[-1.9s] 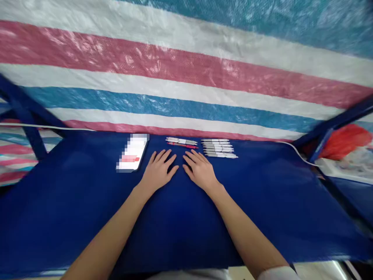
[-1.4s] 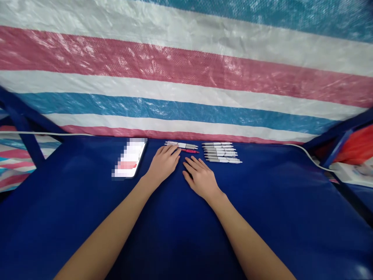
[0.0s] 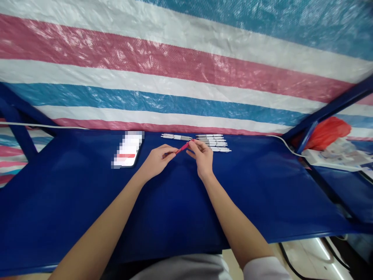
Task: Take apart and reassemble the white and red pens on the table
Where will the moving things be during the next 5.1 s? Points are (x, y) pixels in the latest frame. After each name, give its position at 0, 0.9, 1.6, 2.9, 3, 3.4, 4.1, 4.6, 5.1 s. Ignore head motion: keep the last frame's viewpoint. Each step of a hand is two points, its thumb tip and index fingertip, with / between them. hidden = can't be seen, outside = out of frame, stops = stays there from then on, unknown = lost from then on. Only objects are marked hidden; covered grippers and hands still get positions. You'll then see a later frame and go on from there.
red pen barrel: (178, 151) (181, 150) (181, 159) (179, 156) stops
left hand: (176, 154)/(180, 152) (182, 154)/(185, 153) (183, 159)/(184, 161) (181, 156)/(183, 158) (181, 156)/(182, 153) (182, 157)/(182, 154) (182, 156)/(184, 154) (184, 157)/(183, 152) (182, 155)/(182, 149)

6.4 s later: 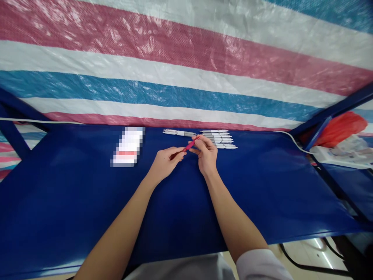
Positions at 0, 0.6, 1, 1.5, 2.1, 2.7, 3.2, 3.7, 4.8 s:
red pen barrel: (182, 152) (185, 153) (184, 153) (181, 159) (182, 159) (178, 161) (178, 156) stops
red pen top section: (191, 145) (194, 146) (192, 146) (193, 144) (195, 141) (200, 128) (208, 139) hidden hidden
red ink refill: hidden hidden hidden hidden hidden (190, 144) (181, 139) stops
left hand: (185, 154)/(187, 149) (187, 156)/(188, 152) (187, 155)/(187, 151) (186, 156)/(189, 151) (185, 157)/(187, 154) (183, 156)/(186, 154) (181, 150)/(182, 148) (182, 149)/(182, 147) (181, 146)/(181, 144)
right hand: (196, 141)/(197, 137) (198, 140)/(199, 138) (197, 140)/(199, 138) (198, 139)/(199, 134) (200, 136)/(204, 130) (208, 119)/(211, 112) (210, 134)/(211, 127) (206, 151)/(201, 150) (197, 147)/(193, 143)

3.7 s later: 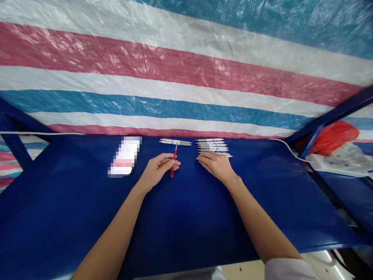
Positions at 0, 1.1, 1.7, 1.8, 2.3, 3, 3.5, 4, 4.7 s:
red pen barrel: (173, 166) (171, 166) (166, 162) (166, 164) (171, 161) (167, 165) (173, 160) (172, 159) (170, 159)
red ink refill: (176, 150) (177, 148) (177, 156) (177, 156) (179, 154) (189, 152) (186, 153) (185, 154) (184, 155)
left hand: (176, 160)/(176, 157) (174, 158)/(175, 155) (171, 162)/(176, 159) (171, 162)/(176, 159) (174, 163)/(175, 159) (169, 153)/(168, 150) (173, 153)/(169, 151) (172, 156)/(167, 153) (175, 159)/(169, 160)
right hand: (201, 161)/(196, 160) (190, 158)/(186, 154) (183, 152)/(182, 150) (183, 152)/(182, 151) (179, 155)/(181, 154) (196, 147)/(196, 140) (191, 147)/(190, 143) (189, 148)/(189, 145) (187, 150)/(187, 146)

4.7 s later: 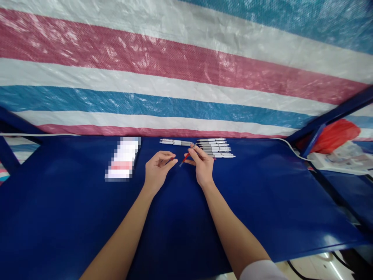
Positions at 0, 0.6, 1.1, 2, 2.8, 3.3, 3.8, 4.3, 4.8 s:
red pen top section: (212, 159) (212, 159) (212, 159) (212, 159) (212, 159) (212, 159) (212, 159) (212, 159) (202, 161)
red ink refill: (186, 156) (186, 155) (184, 156) (189, 155) (187, 145) (178, 154) (174, 147) stops
left hand: (177, 160)/(171, 161) (170, 154)/(167, 150) (170, 156)/(165, 151) (171, 156)/(168, 150) (178, 162)/(182, 158) (177, 162)/(180, 157) (174, 158)/(175, 154) stops
right hand: (190, 150)/(190, 145) (189, 152)/(187, 146) (186, 159)/(182, 157) (194, 150)/(193, 146) (192, 139)/(192, 134) (178, 148)/(178, 145) (196, 149)/(194, 145) (208, 159)/(203, 158) (205, 161)/(200, 159)

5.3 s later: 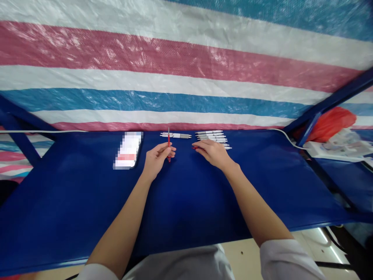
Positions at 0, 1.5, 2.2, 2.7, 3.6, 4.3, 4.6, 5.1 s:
red pen top section: (195, 147) (186, 134) stops
red ink refill: (169, 138) (176, 145) (178, 147) stops
left hand: (172, 148)/(172, 144) (172, 156)/(174, 154) (173, 157)/(175, 156) (172, 157)/(175, 155) (172, 157)/(176, 155) (172, 156)/(176, 151) stops
right hand: (198, 149)/(192, 145) (190, 129)/(194, 126) stops

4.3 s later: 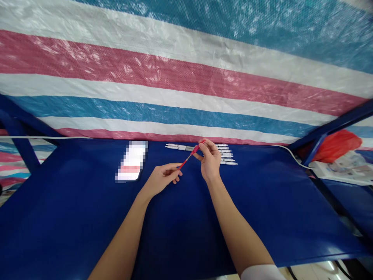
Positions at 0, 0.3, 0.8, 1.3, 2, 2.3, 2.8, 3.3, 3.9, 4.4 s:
red pen top section: (197, 148) (198, 147) (197, 149) (197, 149) (198, 148) (200, 147) (197, 149) (195, 152) (190, 161) (190, 163)
right hand: (201, 144)/(204, 141) (202, 144)/(205, 141) (201, 145)/(204, 141) (200, 145)/(202, 142) (203, 144)/(205, 138) (205, 143)/(208, 139) (202, 145)/(205, 141) (199, 148)/(202, 144) (194, 158)/(196, 153) (194, 158)/(198, 159)

